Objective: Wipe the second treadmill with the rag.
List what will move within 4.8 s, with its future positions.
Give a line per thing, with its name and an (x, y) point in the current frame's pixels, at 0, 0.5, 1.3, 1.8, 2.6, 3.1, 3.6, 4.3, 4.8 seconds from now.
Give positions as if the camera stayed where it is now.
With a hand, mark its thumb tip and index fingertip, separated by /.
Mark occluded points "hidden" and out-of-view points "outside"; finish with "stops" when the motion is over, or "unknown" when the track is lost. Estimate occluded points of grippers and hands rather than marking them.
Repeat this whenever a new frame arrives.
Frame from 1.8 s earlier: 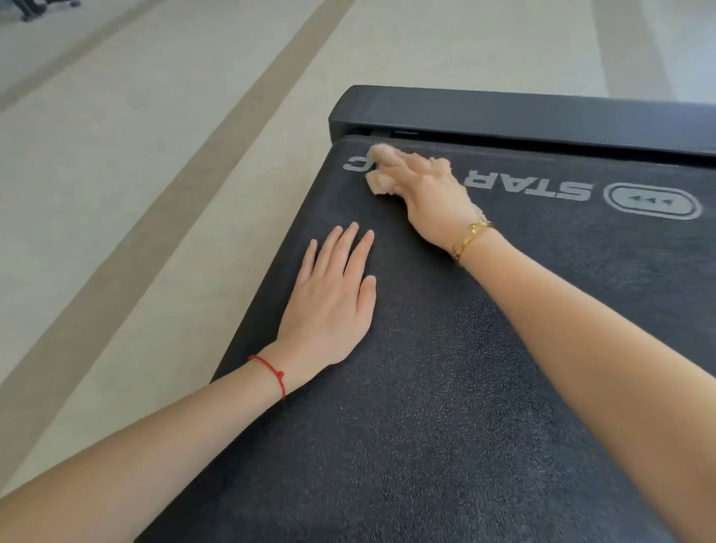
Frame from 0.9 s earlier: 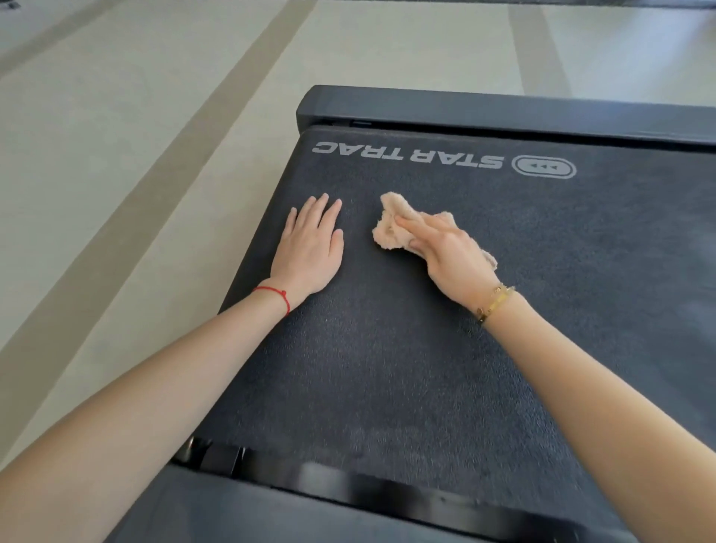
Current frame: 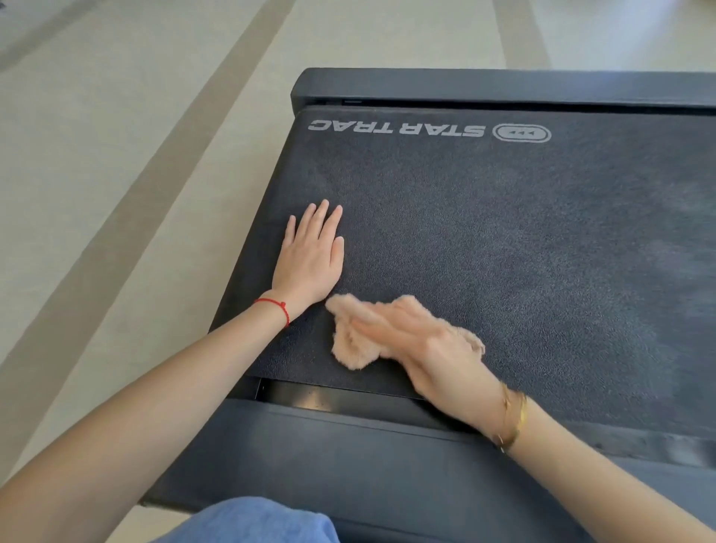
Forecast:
beige rag: (375, 331) (376, 342) (427, 269) (424, 240) (436, 210) (418, 120) (475, 135) (438, 234) (410, 285)
left hand: (337, 237)/(334, 205) (336, 236)/(336, 205) (338, 234)/(336, 204) (337, 235)/(335, 204) (378, 201)/(375, 169) (382, 193)/(374, 163) (378, 194)/(372, 165) (371, 214)/(368, 183) (370, 215)/(367, 187)
right hand: (392, 334)/(346, 302) (401, 322)/(382, 287) (467, 244)/(463, 235) (410, 265)/(407, 224) (426, 235)/(414, 203) (411, 127)/(403, 111) (470, 143)/(464, 127) (438, 253)/(421, 225) (401, 320)/(390, 278)

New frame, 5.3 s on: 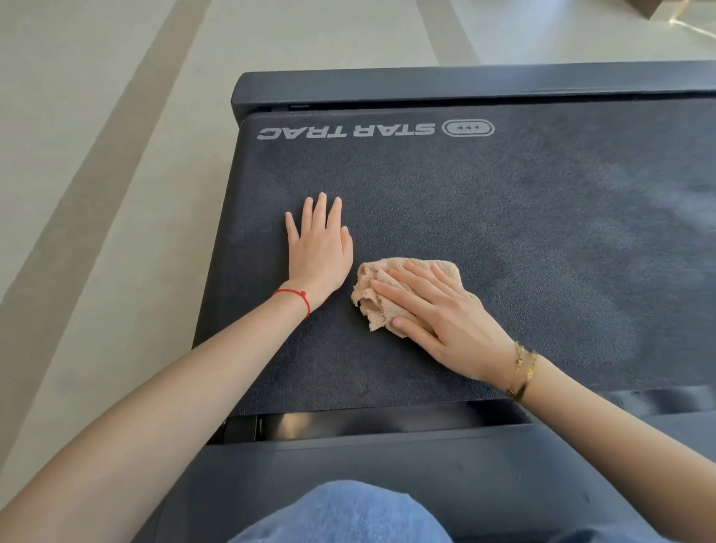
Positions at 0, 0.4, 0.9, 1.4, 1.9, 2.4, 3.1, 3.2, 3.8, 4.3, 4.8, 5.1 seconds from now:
beige rag: (397, 293) (409, 265) (434, 227) (431, 223) (435, 248) (444, 299) (468, 298) (470, 274) (478, 276) (499, 258) (496, 274) (484, 367)
left hand: (342, 227)/(334, 196) (350, 225)/(341, 195) (371, 209)/(358, 180) (373, 209)/(360, 179) (372, 211)/(360, 182) (378, 221)/(368, 192) (385, 231)/(370, 201) stops
right hand: (398, 317)/(381, 279) (418, 283)/(404, 246) (445, 241)/(426, 215) (443, 236)/(428, 211) (450, 263)/(430, 239) (458, 315)/(432, 293) (483, 315)/(463, 282) (481, 286)/(467, 254) (486, 293)/(471, 256) (501, 271)/(493, 235) (502, 287)/(492, 252) (500, 389)/(472, 351)

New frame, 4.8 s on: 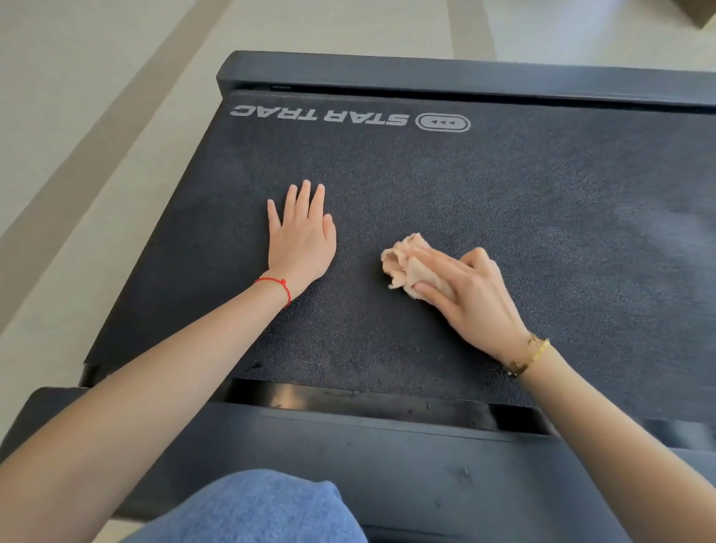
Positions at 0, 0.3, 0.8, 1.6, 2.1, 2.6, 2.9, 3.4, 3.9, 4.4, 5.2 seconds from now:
beige rag: (415, 268) (370, 357) (405, 260) (430, 100) (466, 118) (461, 174) (436, 233) (448, 246) (459, 288) (476, 315) (487, 296)
left hand: (325, 214)/(317, 183) (325, 214)/(317, 184) (352, 201)/(348, 171) (379, 178)/(374, 147) (376, 179)/(371, 148) (376, 178)/(373, 150) (376, 180)/(372, 152) (378, 187)/(373, 158) (394, 205)/(384, 173) (419, 219)/(400, 184) (418, 218)/(401, 185)
right hand: (418, 282)/(414, 244) (381, 381)/(361, 339) (411, 276)/(399, 243) (437, 100)/(441, 89) (475, 125)/(480, 106) (469, 184)/(460, 157) (442, 251)/(431, 218) (448, 264)/(450, 222) (455, 315)/(460, 274) (484, 335)/(477, 298) (504, 297)/(489, 268)

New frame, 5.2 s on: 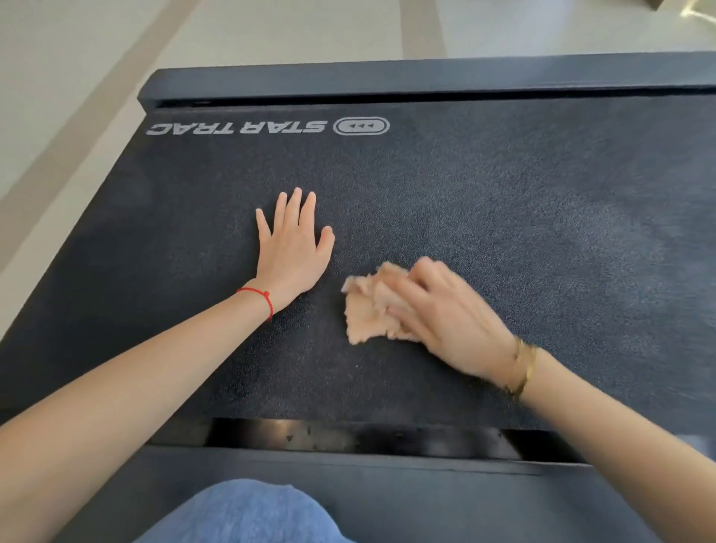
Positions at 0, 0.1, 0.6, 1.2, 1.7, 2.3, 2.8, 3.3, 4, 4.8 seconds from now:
beige rag: (380, 305) (401, 262) (419, 216) (400, 115) (418, 106) (440, 179) (449, 202) (413, 303) (466, 264) (510, 239)
left hand: (324, 226)/(308, 192) (326, 221)/(311, 189) (369, 194)/(355, 162) (370, 193)/(356, 161) (368, 195)/(355, 164) (365, 195)/(356, 164) (366, 193)/(355, 164) (367, 194)/(355, 166) (367, 198)/(356, 169) (444, 184)/(432, 156)
right hand: (393, 305)/(386, 274) (410, 262)/(411, 233) (425, 221)/(433, 197) (408, 113)/(419, 107) (428, 106)/(438, 96) (453, 182)/(458, 161) (463, 209)/(467, 186) (437, 314)/(421, 284) (480, 279)/(475, 250) (525, 252)/(511, 228)

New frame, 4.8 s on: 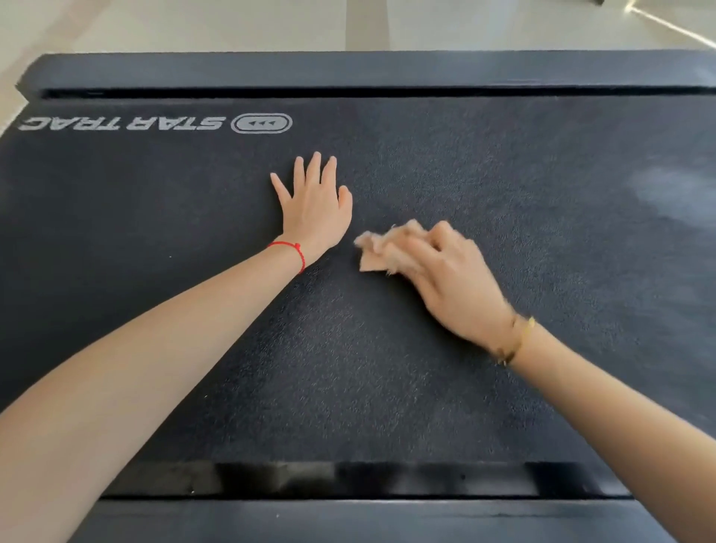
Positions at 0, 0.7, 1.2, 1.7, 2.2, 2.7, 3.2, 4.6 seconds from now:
beige rag: (389, 250) (361, 148) (362, 130) (414, 166) (428, 152) (447, 196) (458, 245) (502, 238)
left hand: (339, 187)/(329, 156) (351, 181)/(337, 150) (351, 181)/(337, 149) (350, 180)/(336, 150) (349, 179)/(336, 149) (351, 180)/(336, 152) (349, 184)/(337, 156) (456, 184)/(446, 148)
right hand: (406, 262)/(387, 238) (380, 147)/(372, 131) (377, 131)/(373, 116) (423, 175)/(420, 156) (439, 162)/(433, 139) (458, 205)/(452, 183) (466, 258)/(460, 233) (519, 243)/(505, 215)

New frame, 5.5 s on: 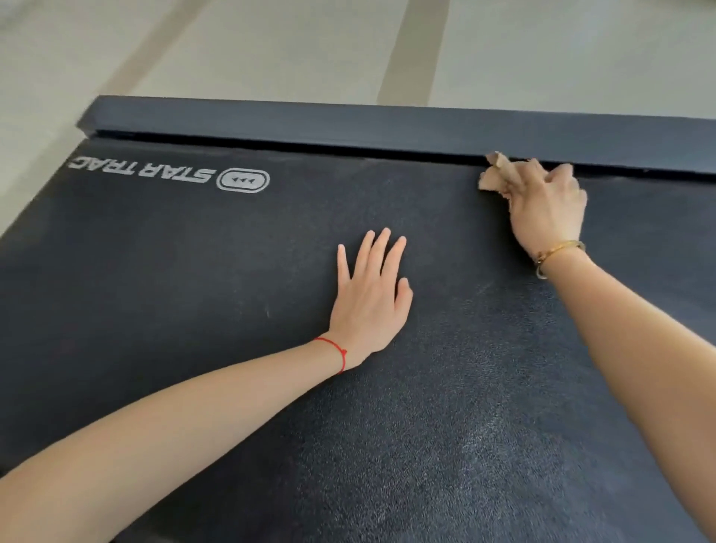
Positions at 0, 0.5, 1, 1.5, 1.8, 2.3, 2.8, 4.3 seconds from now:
beige rag: (502, 177) (523, 191) (514, 284) (480, 376) (440, 431) (518, 403) (566, 484) (562, 273)
left hand: (400, 279)/(397, 239) (401, 278)/(399, 238) (399, 277)/(398, 240) (397, 295)/(394, 258) (387, 339)/(385, 295) (386, 339)/(384, 296) (387, 340)/(384, 299) (535, 333)/(525, 284)
right hand: (520, 190)/(525, 173) (537, 205)/(541, 184) (528, 297)/(528, 264) (499, 393)/(495, 355) (461, 458)/(449, 416) (529, 428)/(528, 391) (580, 511)/(581, 465) (599, 277)/(589, 252)

